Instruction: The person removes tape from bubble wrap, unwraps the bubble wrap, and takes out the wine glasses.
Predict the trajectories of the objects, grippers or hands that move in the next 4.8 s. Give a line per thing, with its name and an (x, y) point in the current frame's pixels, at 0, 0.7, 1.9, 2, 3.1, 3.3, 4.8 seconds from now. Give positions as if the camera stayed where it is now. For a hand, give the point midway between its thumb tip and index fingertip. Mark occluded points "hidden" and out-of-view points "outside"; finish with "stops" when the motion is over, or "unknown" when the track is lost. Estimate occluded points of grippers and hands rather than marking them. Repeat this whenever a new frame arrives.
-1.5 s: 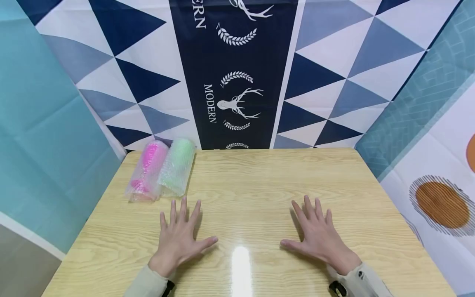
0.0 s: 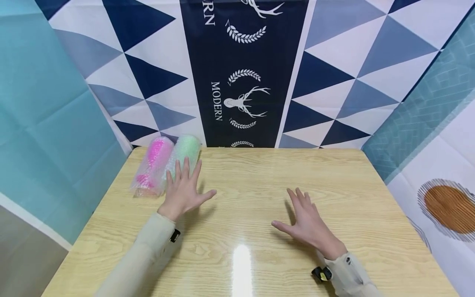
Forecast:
green plastic wine glass: (184, 157) (184, 157) (189, 159) (189, 160) (190, 159) (190, 160) (201, 170)
clear bubble wrap sheet: (183, 160) (183, 160) (188, 164) (189, 165) (190, 164) (190, 165) (201, 176)
left hand: (215, 176) (207, 168) (198, 158) (198, 159) (195, 160) (194, 161) (207, 170)
right hand: (289, 205) (278, 201) unknown

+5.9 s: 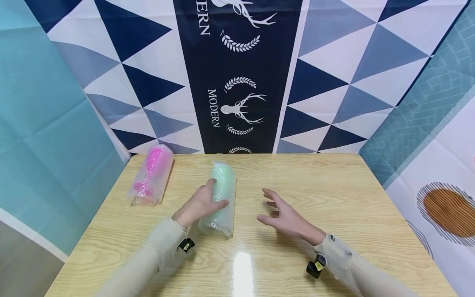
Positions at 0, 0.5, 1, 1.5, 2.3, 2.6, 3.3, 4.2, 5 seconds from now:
green plastic wine glass: (222, 191) (233, 201) (240, 211) (243, 215) (244, 217) (243, 218) stops
clear bubble wrap sheet: (222, 199) (232, 208) (239, 220) (243, 225) (245, 228) stops
left hand: (229, 189) (240, 199) (247, 209) (251, 217) (248, 209) (245, 199) (242, 191) (247, 194) (248, 193)
right hand: (268, 201) (262, 200) (259, 198) (259, 200) (260, 204) (259, 205) (257, 206) (258, 202) (250, 187)

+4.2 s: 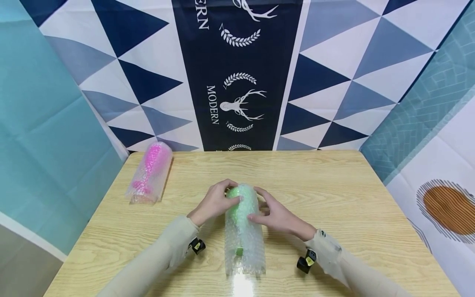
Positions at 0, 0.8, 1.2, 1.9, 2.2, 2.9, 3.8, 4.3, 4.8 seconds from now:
clear bubble wrap sheet: (245, 230) (245, 230) (246, 231) (246, 231) (247, 231) (249, 231) (254, 230) stops
right hand: (258, 200) (250, 186) (249, 188) (261, 189) (263, 190) (268, 194) (262, 181) (255, 177) (252, 183)

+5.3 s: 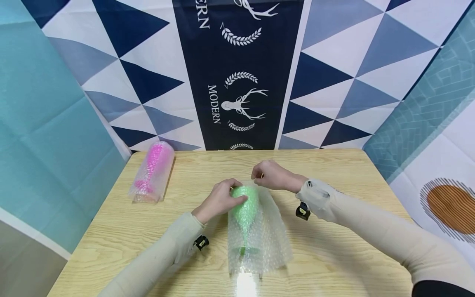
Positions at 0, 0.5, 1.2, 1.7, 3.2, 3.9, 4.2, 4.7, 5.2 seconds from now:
right hand: (262, 181) (270, 182) (275, 181) (269, 174) (270, 178) (278, 181) (282, 181) (282, 175) (276, 168)

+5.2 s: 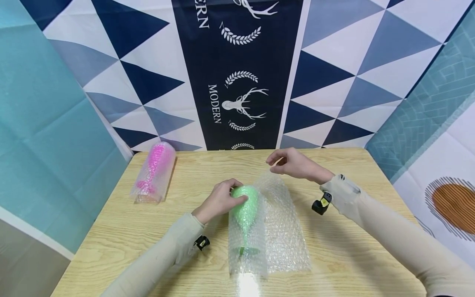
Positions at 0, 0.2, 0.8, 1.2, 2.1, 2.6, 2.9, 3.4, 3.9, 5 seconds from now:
left hand: (253, 192) (253, 192) (253, 192) (252, 192) (251, 184) (260, 185) (253, 187) (244, 186) (240, 186) (253, 199)
right hand: (277, 168) (276, 172) (276, 193) (276, 202) (276, 205) (276, 205) (277, 205) (277, 204) (280, 203) (276, 194)

